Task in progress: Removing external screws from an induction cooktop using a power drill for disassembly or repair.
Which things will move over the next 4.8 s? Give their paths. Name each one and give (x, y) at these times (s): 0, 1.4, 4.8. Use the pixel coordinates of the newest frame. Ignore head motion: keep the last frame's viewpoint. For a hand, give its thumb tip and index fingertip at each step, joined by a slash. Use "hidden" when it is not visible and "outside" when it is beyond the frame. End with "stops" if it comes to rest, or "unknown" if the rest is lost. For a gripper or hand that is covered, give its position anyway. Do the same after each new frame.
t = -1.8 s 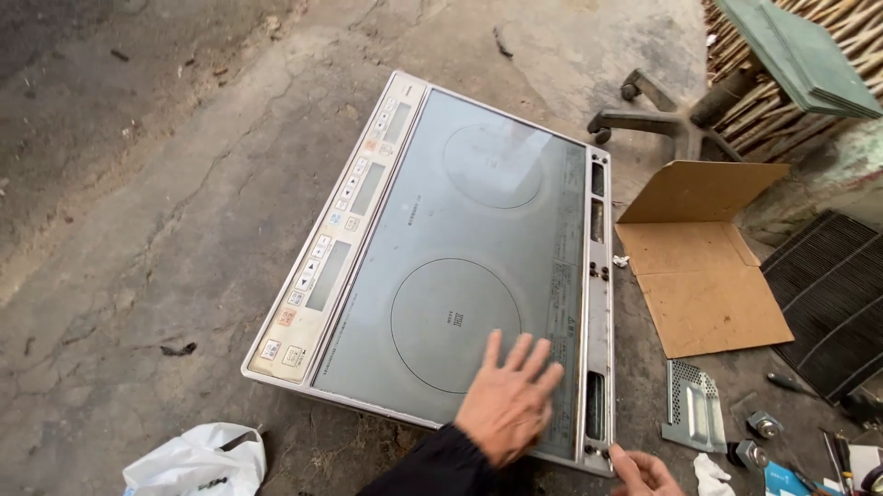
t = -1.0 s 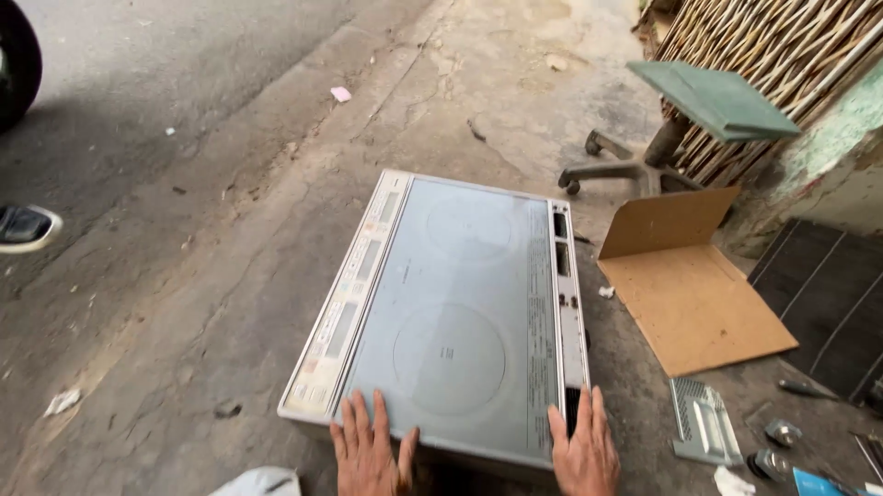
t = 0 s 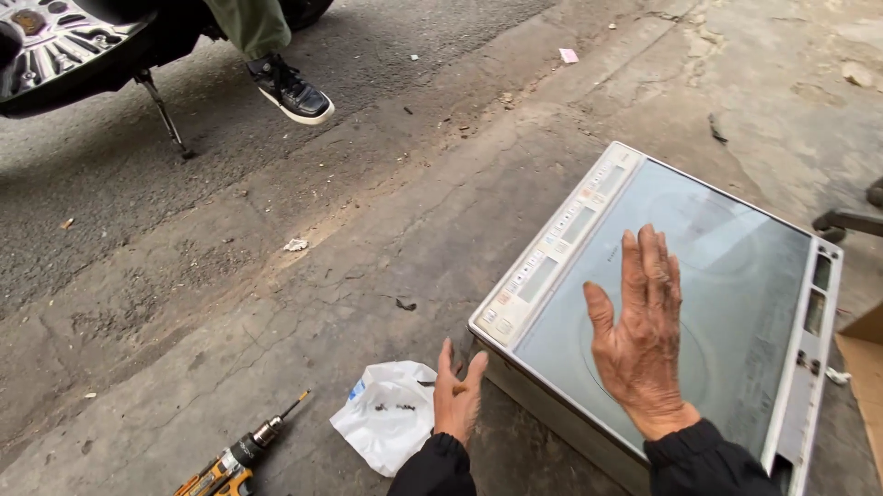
left hand: (484, 354)/(449, 342) (489, 326)/(469, 325) unknown
right hand: (593, 293)/(629, 240) (436, 272)/(437, 240) outside/(668, 484)

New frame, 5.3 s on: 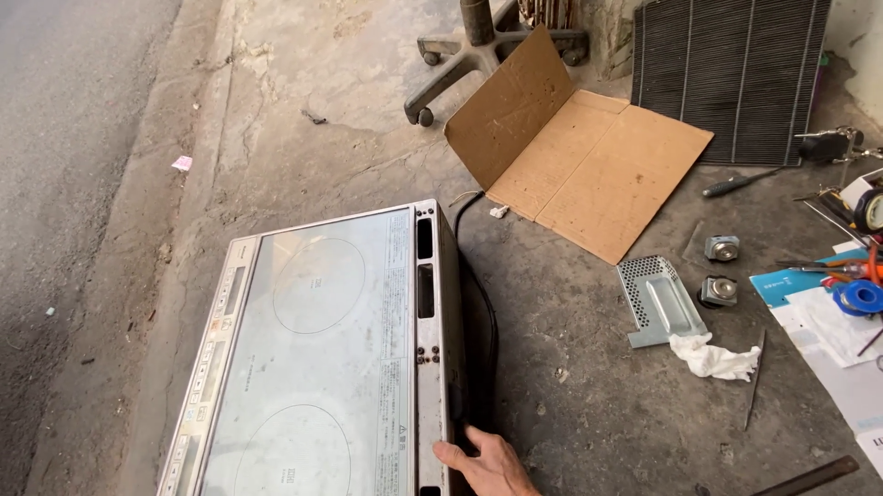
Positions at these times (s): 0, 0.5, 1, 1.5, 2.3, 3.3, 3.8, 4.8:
induction cooktop: (320, 379) (321, 389) (321, 388) (292, 432) (305, 414) stops
right hand: (436, 438)/(453, 436) (441, 436)/(465, 442) (435, 462)/(467, 425) outside outside/(357, 471) outside/(357, 467) outside/(358, 465) outside/(348, 495)

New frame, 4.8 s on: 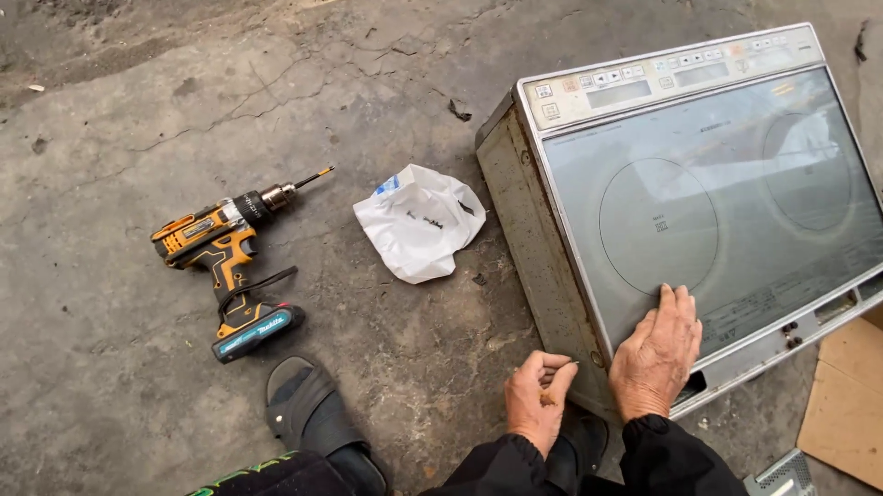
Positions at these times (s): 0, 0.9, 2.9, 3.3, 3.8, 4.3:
small dark screw: (573, 361) (592, 360) hidden hidden hidden hidden
left hand: (570, 365)/(568, 367) (593, 361)/(590, 365) unknown

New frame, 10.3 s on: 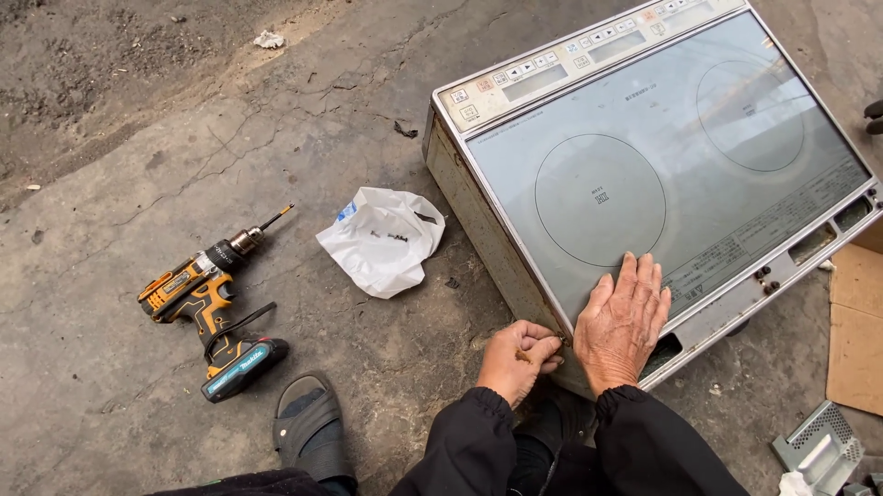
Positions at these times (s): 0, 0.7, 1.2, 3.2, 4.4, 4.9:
orange and black cordless drill: (199, 296) (199, 296) (199, 296) (199, 296) (194, 226) (218, 210)
left hand: (558, 341)/(554, 342) (557, 350)/(545, 349) (555, 341)/(546, 344) (183, 295)/(175, 315) (190, 196)/(210, 201) (212, 177)/(239, 174)

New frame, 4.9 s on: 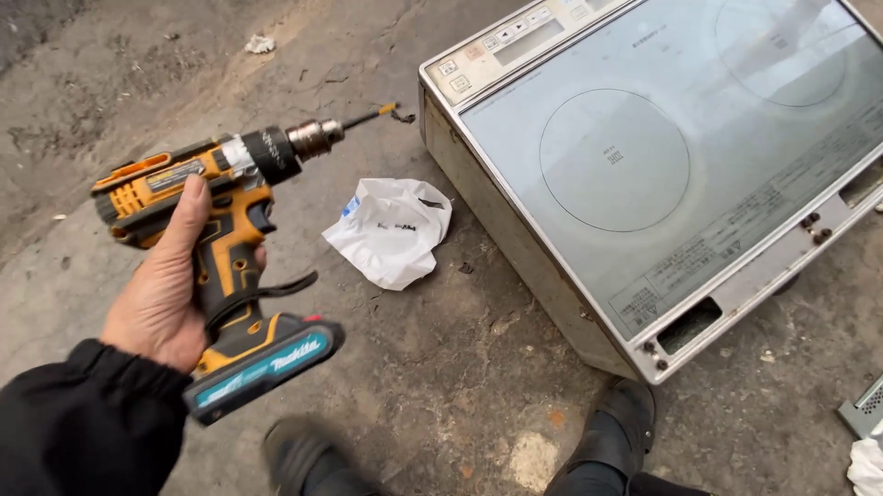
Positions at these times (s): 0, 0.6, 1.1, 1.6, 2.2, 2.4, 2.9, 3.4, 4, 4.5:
orange and black cordless drill: (210, 218) outside (355, 485) (442, 400) (456, 413) stops
left hand: (199, 184)/(231, 180) (246, 467)/(331, 395) (326, 452)/(381, 425) (436, 389)/(462, 396) (452, 391)/(478, 390) (453, 392)/(479, 392) (454, 390)/(484, 392) (453, 389)/(488, 394) (450, 391)/(488, 395) (456, 392)/(498, 398)

